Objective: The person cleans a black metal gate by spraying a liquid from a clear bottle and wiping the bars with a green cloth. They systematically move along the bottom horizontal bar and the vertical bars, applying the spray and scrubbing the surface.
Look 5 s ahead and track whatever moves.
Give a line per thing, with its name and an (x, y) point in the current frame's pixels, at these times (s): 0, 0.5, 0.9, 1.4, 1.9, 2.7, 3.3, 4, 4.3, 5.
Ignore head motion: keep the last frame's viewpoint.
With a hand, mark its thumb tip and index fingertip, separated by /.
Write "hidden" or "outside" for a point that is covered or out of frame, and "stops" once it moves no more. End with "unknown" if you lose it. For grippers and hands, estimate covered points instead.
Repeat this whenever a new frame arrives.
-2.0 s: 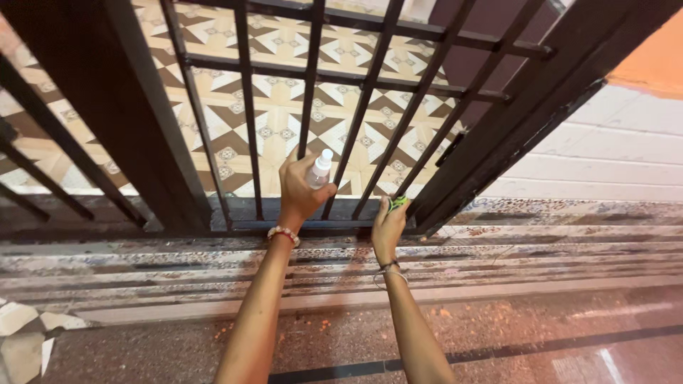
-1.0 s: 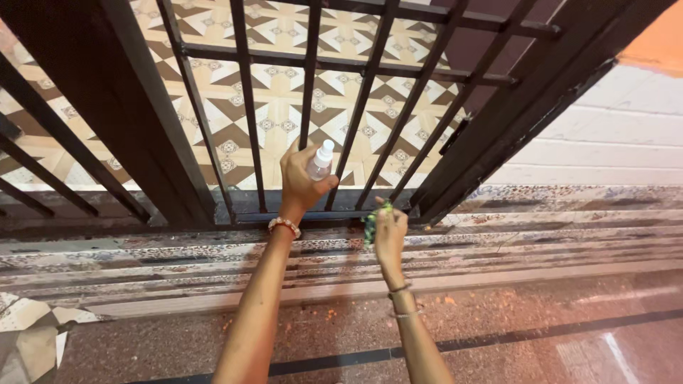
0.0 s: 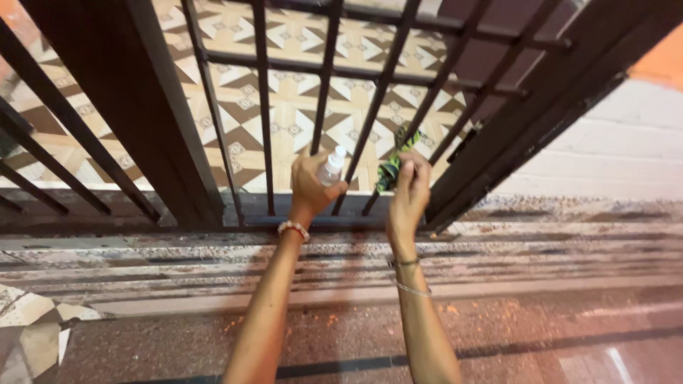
clear spray bottle: (331, 170) (329, 176) (332, 170) (330, 174) (325, 173) (328, 173) (334, 174) (344, 177) (332, 196) (259, 237)
green patterned cloth: (397, 160) (375, 179) (418, 207) (401, 191) (475, 139) (456, 161) (414, 211) (379, 201) (405, 177) (363, 193)
left hand: (346, 182)/(337, 156) (344, 187)/(334, 162) (346, 181)/(336, 156) (347, 184)/(337, 161) (340, 183)/(333, 160) (343, 187)/(333, 160) (348, 186)/(339, 163) (357, 189)/(350, 175) (345, 197)/(343, 182) (278, 246)/(275, 221)
right hand: (401, 161)/(405, 155) (378, 178)/(387, 174) (423, 206)/(433, 196) (405, 187)/(412, 186) (475, 149)/(500, 139) (451, 170)/(460, 158) (414, 211)/(418, 205) (379, 202)/(389, 200) (403, 186)/(410, 170) (366, 194)/(375, 178)

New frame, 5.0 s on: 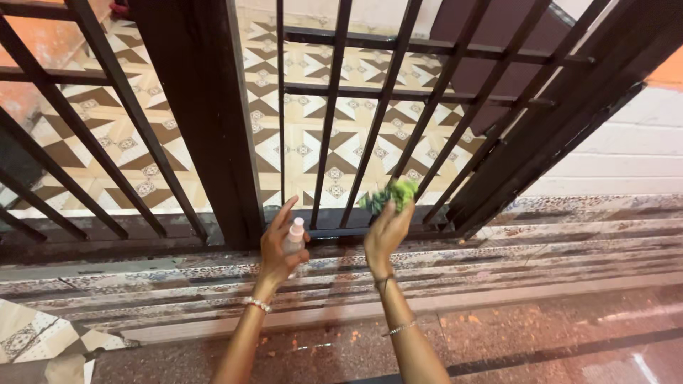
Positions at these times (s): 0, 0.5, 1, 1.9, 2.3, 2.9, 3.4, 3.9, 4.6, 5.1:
clear spray bottle: (293, 243) (306, 251) (310, 254) (303, 248) (297, 249) (296, 249) (289, 251) (289, 253) (291, 251) (286, 254)
green patterned cloth: (388, 195) (336, 204) (330, 131) (323, 178) (364, 194) (337, 219) (380, 156) (354, 224) (412, 166) (457, 200)
left hand: (312, 250)/(307, 227) (315, 263)/(313, 242) (316, 267)/(316, 249) (309, 258)/(311, 213) (306, 258)/(306, 225) (305, 257)/(303, 248) (298, 259)/(296, 250) stops
right hand: (392, 196)/(398, 181) (337, 201)/(345, 202) (336, 151)/(339, 141) (318, 187)/(327, 181) (354, 198)/(363, 196) (332, 217)/(346, 218) (373, 157)/(385, 159) (352, 221)/(366, 221) (405, 163)/(420, 162) (456, 200)/(469, 195)

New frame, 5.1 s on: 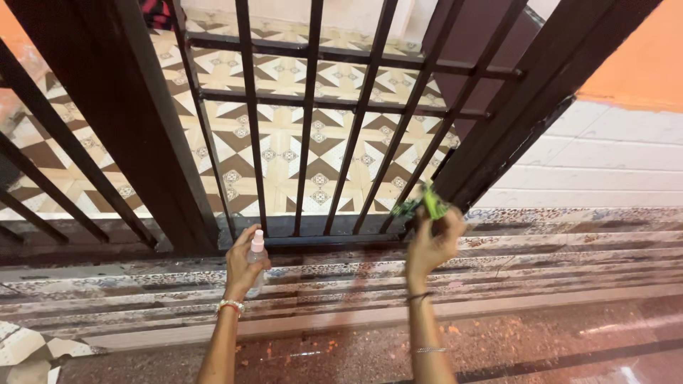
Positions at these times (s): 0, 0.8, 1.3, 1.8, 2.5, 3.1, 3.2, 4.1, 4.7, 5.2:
clear spray bottle: (256, 256) (259, 251) (265, 253) (265, 253) (268, 257) (252, 193) (254, 180) (281, 174) (272, 168) (284, 163)
green patterned cloth: (423, 205) (465, 168) (422, 202) (388, 233) (314, 235) (378, 221) (378, 220) (235, 223) (383, 222) (354, 220)
left hand: (268, 261)/(266, 250) (270, 257)/(267, 248) (274, 260)/(271, 251) (275, 260)/(271, 251) (279, 262)/(276, 253) (266, 204)/(266, 191) (269, 191)/(271, 178) (297, 191)/(288, 178) (287, 180)/(284, 170) (297, 178)/(290, 167)
right hand: (421, 205)/(434, 200) (451, 180)/(458, 179) (412, 208)/(419, 201) (391, 246)/(396, 229) (301, 268)/(305, 240) (365, 257)/(378, 229) (367, 259)/(380, 231) (239, 261)/(250, 260) (360, 261)/(379, 230) (236, 267)/(243, 250)

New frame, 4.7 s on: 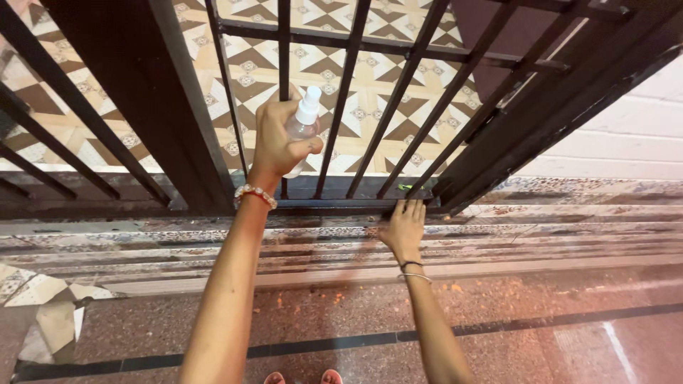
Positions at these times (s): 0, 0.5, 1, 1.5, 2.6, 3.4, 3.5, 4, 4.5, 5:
clear spray bottle: (302, 125) (315, 119) (314, 117) (310, 121) (310, 119) (316, 113) (318, 115) (317, 116) (310, 116) (312, 135)
green patterned cloth: (407, 189) (376, 184) (346, 180) (411, 187) hidden hidden (307, 177) (251, 183) (407, 180) (322, 177)
left hand: (318, 140)/(314, 127) (329, 137)/(321, 124) (331, 137)/(321, 119) (325, 134)/(318, 125) (327, 135)/(317, 121) (333, 132)/(319, 111) (334, 133)/(320, 118) (333, 134)/(323, 112) (325, 132)/(315, 119) (326, 146)/(321, 129)
right hand: (380, 227)/(402, 196) (255, 227)/(261, 209) (336, 222)/(350, 208) (392, 226)/(410, 196) (356, 215)/(371, 187) (304, 231)/(316, 194) (299, 216)/(312, 184) (261, 225)/(263, 206) (381, 212)/(397, 187) (313, 226)/(323, 192)

